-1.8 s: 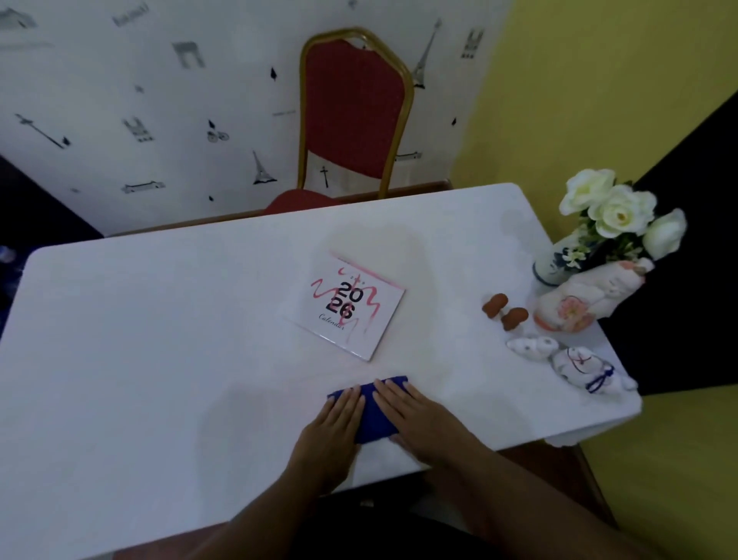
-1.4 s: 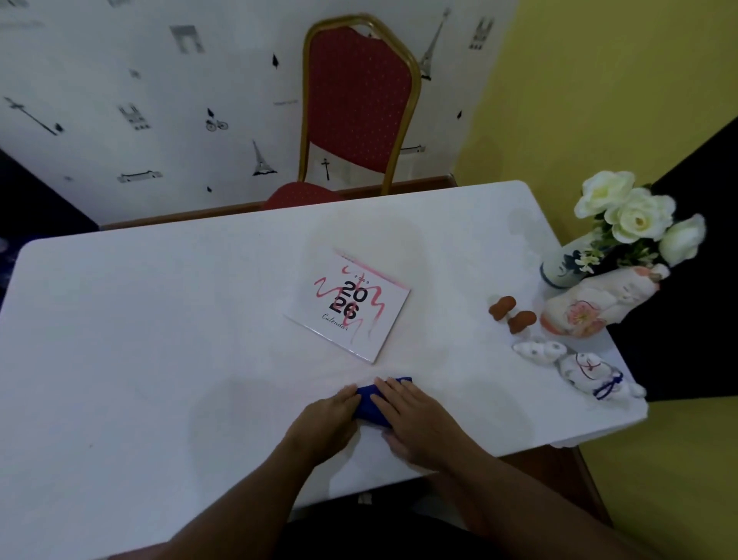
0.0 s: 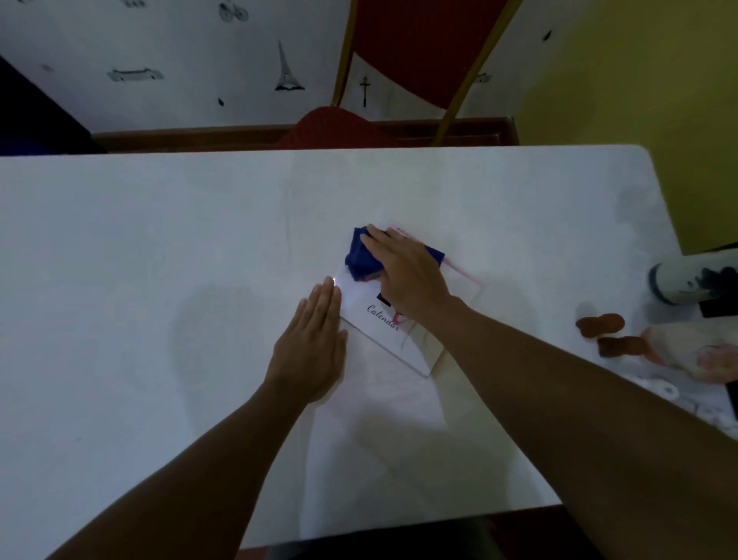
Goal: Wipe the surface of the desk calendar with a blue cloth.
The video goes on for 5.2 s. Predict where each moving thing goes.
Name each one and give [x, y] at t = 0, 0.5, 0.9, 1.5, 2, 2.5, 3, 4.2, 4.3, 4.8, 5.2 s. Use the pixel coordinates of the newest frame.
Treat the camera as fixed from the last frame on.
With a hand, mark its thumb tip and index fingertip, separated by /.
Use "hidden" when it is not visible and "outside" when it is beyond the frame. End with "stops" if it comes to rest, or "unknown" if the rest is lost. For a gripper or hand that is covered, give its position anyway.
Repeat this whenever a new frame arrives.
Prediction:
blue folded cloth: [386, 254] [395, 284] [417, 345] [416, 263] [418, 326] [436, 291] [421, 352] [432, 350] [441, 336] [415, 338] [442, 295]
right hand: [386, 272]/[371, 233] [390, 303]/[368, 272] [412, 366]/[386, 335] [410, 275]/[395, 235] [400, 344]/[380, 313] [423, 304]/[404, 271] [417, 366]/[390, 341] [436, 366]/[400, 333] [452, 345]/[415, 310] [392, 357]/[383, 315] [417, 311]/[416, 271]

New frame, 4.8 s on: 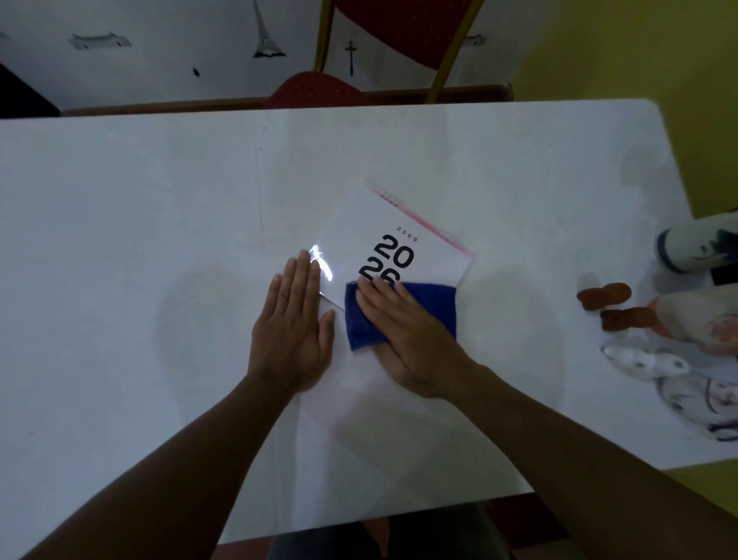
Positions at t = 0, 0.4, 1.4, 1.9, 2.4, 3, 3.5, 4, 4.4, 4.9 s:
blue folded cloth: [400, 314] [430, 265] [401, 260] [384, 348] [398, 271] [401, 307] [393, 242] [392, 258] [380, 262] [405, 357]
right hand: [377, 335]/[365, 290] [404, 285]/[402, 241] [376, 272]/[368, 236] [383, 353]/[364, 332] [387, 274]/[376, 238] [384, 328]/[361, 296] [366, 264]/[354, 229] [377, 271]/[355, 239] [361, 277]/[345, 241] [411, 364]/[394, 319]

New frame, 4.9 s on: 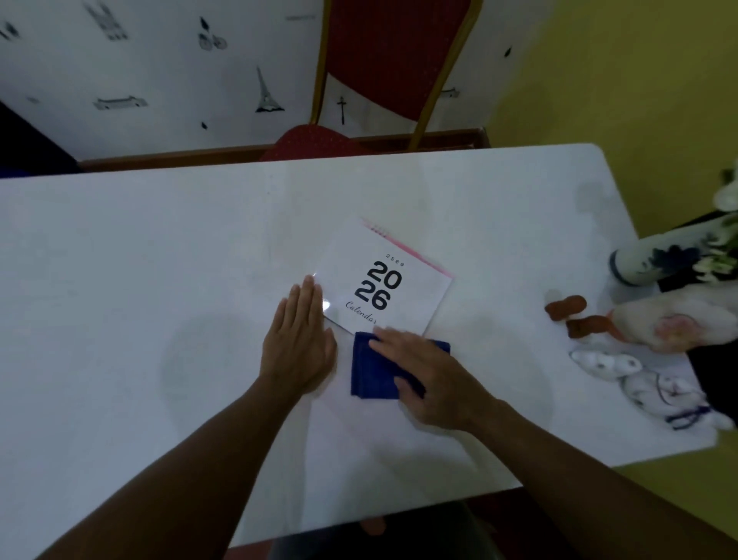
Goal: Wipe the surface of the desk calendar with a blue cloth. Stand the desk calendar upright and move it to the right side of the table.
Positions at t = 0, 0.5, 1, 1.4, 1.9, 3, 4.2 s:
blue folded cloth: [398, 367] [404, 371] [420, 390] [405, 422] stops
left hand: [329, 327]/[312, 287] [377, 354]/[376, 336] [381, 410]/[388, 386] [377, 430]/[385, 382] [361, 348]/[364, 308] [345, 308]/[313, 278] [303, 336]/[326, 288]
right hand: [403, 373]/[387, 333] [422, 365]/[431, 355] [455, 419]/[449, 404] [429, 434]/[417, 395] [440, 365]/[434, 338] [450, 323]/[438, 294] [448, 334]/[434, 301]

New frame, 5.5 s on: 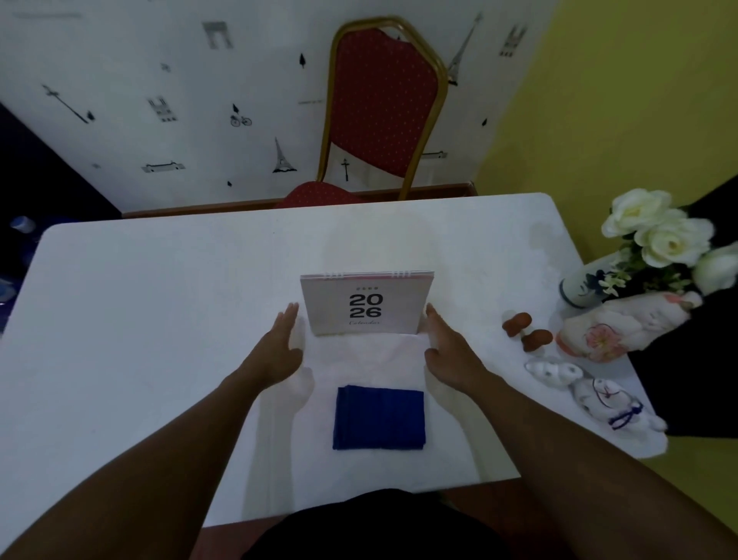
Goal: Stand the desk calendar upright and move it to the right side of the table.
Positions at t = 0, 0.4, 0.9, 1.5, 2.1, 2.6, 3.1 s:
white 2026 desk calendar: [366, 305] [366, 303] [447, 263] [516, 261] [514, 265] [531, 271] [532, 271]
left hand: [298, 353]/[295, 304] [322, 342]/[325, 284] [408, 286]/[415, 229] [484, 257]/[496, 226] [461, 260]/[473, 226] [483, 258]/[492, 226] [490, 257]/[487, 226]
right hand: [425, 350]/[423, 304] [417, 331]/[421, 279] [498, 305]/[505, 253] [547, 320]/[578, 267] [554, 321]/[561, 283] [564, 323]/[572, 288] [565, 323]/[580, 287]

